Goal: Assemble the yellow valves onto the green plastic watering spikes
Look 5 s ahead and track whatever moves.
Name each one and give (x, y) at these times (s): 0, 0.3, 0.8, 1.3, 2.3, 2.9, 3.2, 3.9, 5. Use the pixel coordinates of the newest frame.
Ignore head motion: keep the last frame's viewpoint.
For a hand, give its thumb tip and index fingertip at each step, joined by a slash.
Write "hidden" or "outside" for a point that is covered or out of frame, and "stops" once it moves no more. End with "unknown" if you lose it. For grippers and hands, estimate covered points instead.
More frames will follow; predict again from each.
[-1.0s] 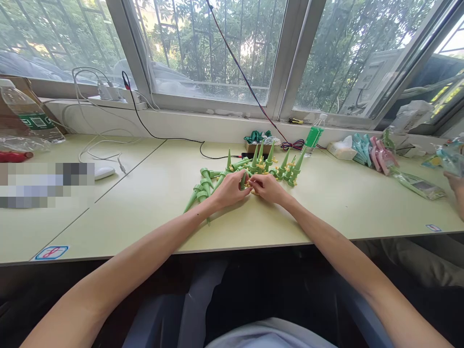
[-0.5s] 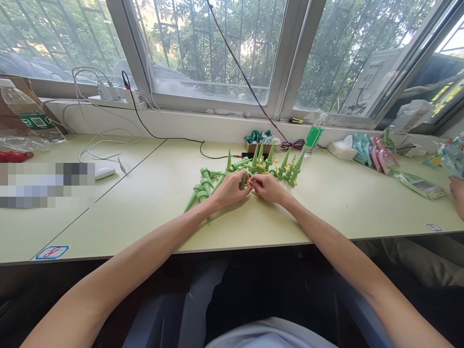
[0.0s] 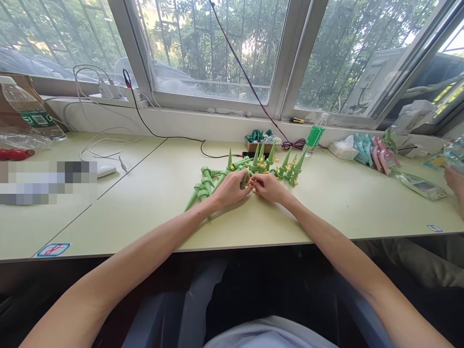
left hand: (251, 186)/(248, 184) (251, 186)/(248, 185) (251, 186)/(247, 185) (251, 187)/(247, 185) (251, 187)/(247, 186) (249, 183)/(248, 184) (248, 181)/(247, 183) (248, 178)/(248, 179) (246, 177)/(246, 179)

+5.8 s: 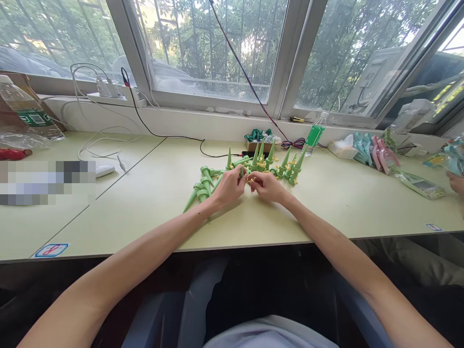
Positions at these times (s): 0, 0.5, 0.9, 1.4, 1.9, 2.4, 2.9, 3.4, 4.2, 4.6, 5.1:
right hand: (249, 183)/(247, 184) (248, 184)/(249, 187) (249, 180)/(251, 188) (249, 180)/(256, 190) (249, 180)/(256, 191) (249, 181)/(257, 191) (248, 187)/(250, 190) (248, 184)/(251, 190) (248, 180)/(255, 186) (247, 186)/(252, 188) (250, 183)/(256, 192)

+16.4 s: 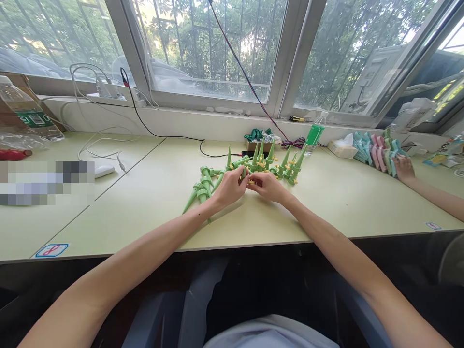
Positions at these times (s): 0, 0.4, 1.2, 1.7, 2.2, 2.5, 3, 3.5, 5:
right hand: (248, 185)/(249, 187) (248, 185)/(249, 188) (248, 186)/(250, 190) (248, 186)/(253, 192) (249, 187)/(254, 192) (251, 187)/(255, 193) (250, 186)/(254, 192) (250, 185)/(254, 192) (257, 177)/(256, 176)

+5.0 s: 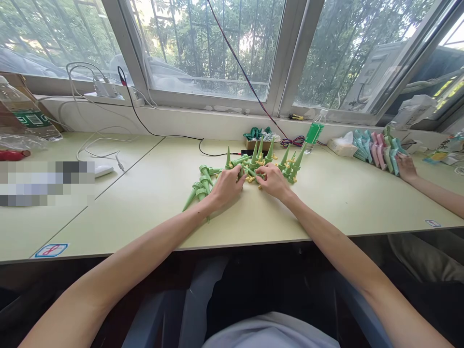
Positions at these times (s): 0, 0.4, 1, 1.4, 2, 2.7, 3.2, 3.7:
green plastic watering spike: (250, 173) (251, 172) (252, 173) (254, 175) (254, 171) (263, 153) (278, 147) (276, 150)
right hand: (257, 176)/(255, 175) (257, 178)/(255, 173) (256, 179)/(255, 173) (256, 181)/(255, 174) (257, 173)/(257, 171) (265, 157)/(268, 154) (274, 155)/(277, 147) (269, 157)/(274, 156)

